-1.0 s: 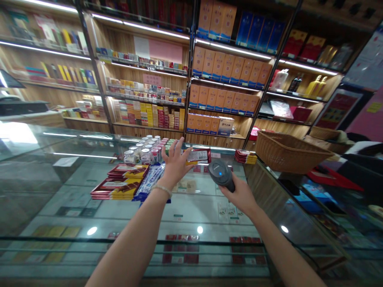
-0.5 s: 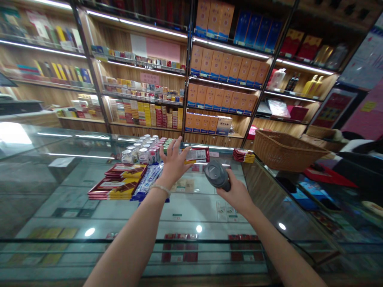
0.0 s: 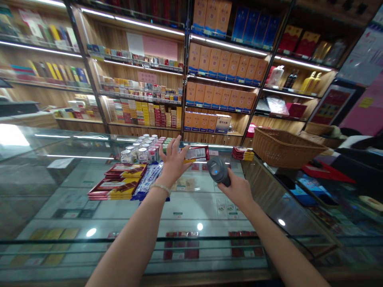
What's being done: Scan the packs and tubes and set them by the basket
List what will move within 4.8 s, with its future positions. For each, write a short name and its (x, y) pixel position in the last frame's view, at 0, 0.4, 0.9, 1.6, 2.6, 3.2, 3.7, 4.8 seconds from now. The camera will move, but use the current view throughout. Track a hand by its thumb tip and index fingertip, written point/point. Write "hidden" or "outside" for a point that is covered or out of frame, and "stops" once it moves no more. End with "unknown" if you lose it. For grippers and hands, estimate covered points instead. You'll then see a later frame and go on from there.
dark gray barcode scanner: (221, 173) (212, 179) (210, 187) (216, 191) stops
red and yellow snack pack: (196, 153) (197, 153) (197, 153) (204, 155) (208, 159) (207, 157) (219, 168) (214, 159)
left hand: (190, 164)/(189, 148) (191, 163)/(190, 148) (191, 163)/(189, 148) (196, 165)/(197, 148) (203, 168)/(206, 148) (204, 164)/(205, 148) (213, 172)/(217, 155) (204, 167)/(202, 148)
right hand: (221, 183)/(223, 174) (214, 188)/(216, 180) (211, 194)/(213, 186) (215, 165)/(219, 145) (214, 170)/(217, 151) (220, 168)/(221, 146) (215, 170)/(215, 154) (221, 168)/(225, 154)

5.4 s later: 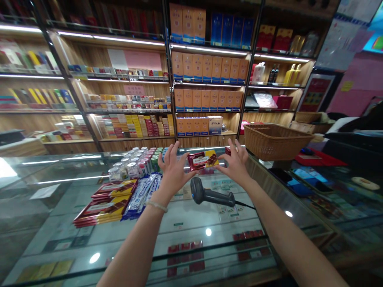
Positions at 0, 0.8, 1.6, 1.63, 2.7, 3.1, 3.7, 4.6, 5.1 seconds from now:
red and yellow snack pack: (203, 159) (222, 144) (235, 136) (235, 136) (235, 144) (235, 144) (234, 144) (235, 150) (235, 150)
left hand: (196, 171)/(189, 155) (217, 152)/(210, 141) (231, 142)/(224, 134) (231, 142)/(224, 134) (232, 147)/(224, 145) (232, 147)/(224, 144) (230, 147)/(223, 141) (221, 140)/(215, 131) (196, 146)/(192, 134)
right hand: (215, 164)/(219, 161) (235, 148)/(234, 147) (246, 140)/(246, 139) (246, 140)/(246, 139) (245, 148)/(242, 146) (244, 149)/(241, 146) (242, 150)/(242, 145) (233, 145)/(233, 135) (212, 146)/(213, 133)

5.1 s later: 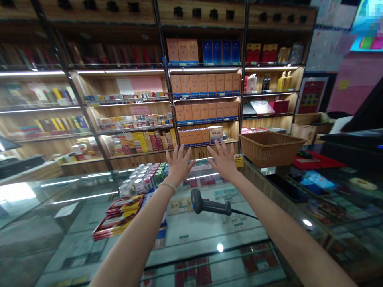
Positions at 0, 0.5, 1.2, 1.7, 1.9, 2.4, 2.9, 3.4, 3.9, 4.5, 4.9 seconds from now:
red and yellow snack pack: (126, 203) (126, 203) (126, 203) (126, 203) (126, 203) (129, 209) (130, 208) (139, 189) (170, 176) (196, 170) (197, 171)
left hand: (195, 160)/(190, 149) (177, 180)/(174, 167) (142, 201)/(138, 187) (115, 210)/(110, 201) (117, 211)/(111, 202) (120, 216)/(112, 211) (118, 215)/(113, 213) (129, 197)/(119, 192) (163, 185)/(153, 177) (190, 177)/(181, 172) (191, 178)/(181, 168)
right hand: (209, 159)/(208, 147) (198, 178)/(198, 165) (172, 192)/(173, 178) (143, 204)/(148, 188) (135, 210)/(143, 191) (133, 215)/(143, 200) (133, 215)/(144, 200) (147, 195)/(150, 179) (179, 184)/(182, 170) (206, 174)/(207, 163) (207, 177)/(207, 164)

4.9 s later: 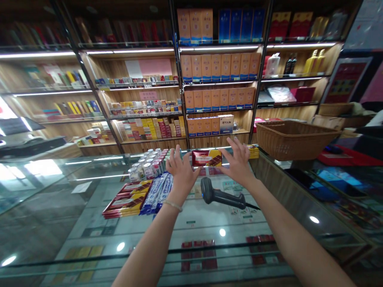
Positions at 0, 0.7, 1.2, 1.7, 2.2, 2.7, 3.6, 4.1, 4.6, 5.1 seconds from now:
dark gray barcode scanner: (221, 196) (221, 196) (221, 196) (221, 196) (221, 196) (221, 196) (215, 193) (217, 185) stops
red and yellow snack pack: (207, 158) (205, 165) (204, 166) (217, 176) (210, 165) (206, 165) (195, 161) stops
left hand: (200, 165)/(190, 154) (203, 171)/(202, 157) (203, 170)/(201, 157) (214, 180)/(213, 164) (208, 174)/(194, 150) (204, 174)/(200, 154) (193, 170)/(187, 155) stops
right hand: (218, 165)/(219, 151) (211, 172)/(211, 158) (216, 168)/(214, 151) (214, 173)/(210, 158) (219, 168)/(218, 153) (216, 170)/(215, 156) (213, 204)/(216, 187) (220, 195)/(218, 187) stops

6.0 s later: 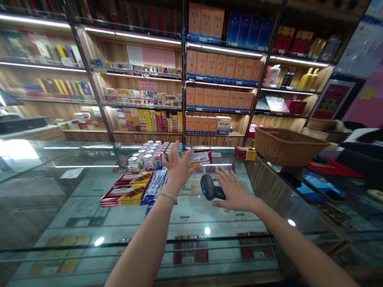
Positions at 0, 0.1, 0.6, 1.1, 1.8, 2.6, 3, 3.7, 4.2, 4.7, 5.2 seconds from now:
red and yellow snack pack: (199, 157) (200, 158) (207, 159) (212, 158) (212, 158) (220, 163) (219, 161) (227, 156) (254, 160) (256, 165) (261, 165)
left hand: (196, 167)/(191, 151) (195, 167)/(192, 151) (199, 169)/(198, 152) (201, 167)/(199, 147) (205, 167)/(207, 152) (214, 173)/(215, 155) (208, 171)/(207, 147) (211, 165)/(209, 151) (242, 167)/(235, 157) (249, 172)/(238, 164) (247, 176)/(244, 163)
right hand: (213, 202)/(213, 181) (215, 189)/(216, 165) (214, 169)/(215, 151) (215, 169)/(217, 151) (219, 170)/(217, 151) (218, 170)/(218, 155) (222, 169)/(224, 156) (228, 167)/(229, 151) (256, 169)/(254, 157) (259, 174)/(256, 165) (260, 174)/(260, 161)

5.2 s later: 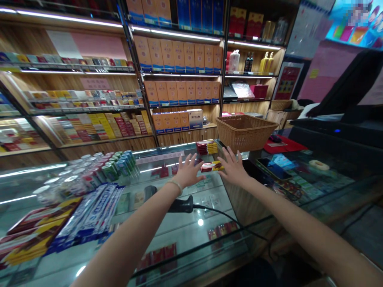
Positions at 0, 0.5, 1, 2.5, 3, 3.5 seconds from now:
red and yellow snack pack: (211, 166) (210, 163) (210, 158) (209, 162) stops
left hand: (205, 178)/(203, 163) (207, 174)/(205, 165) (208, 167)/(205, 160) (200, 163)/(195, 151) (166, 165)/(161, 150) (138, 180)/(135, 164)
right hand: (219, 171)/(218, 158) (214, 168)/(218, 163) (213, 161)/(217, 157) (211, 163)/(213, 151) (184, 163)/(186, 150) (163, 172)/(166, 157)

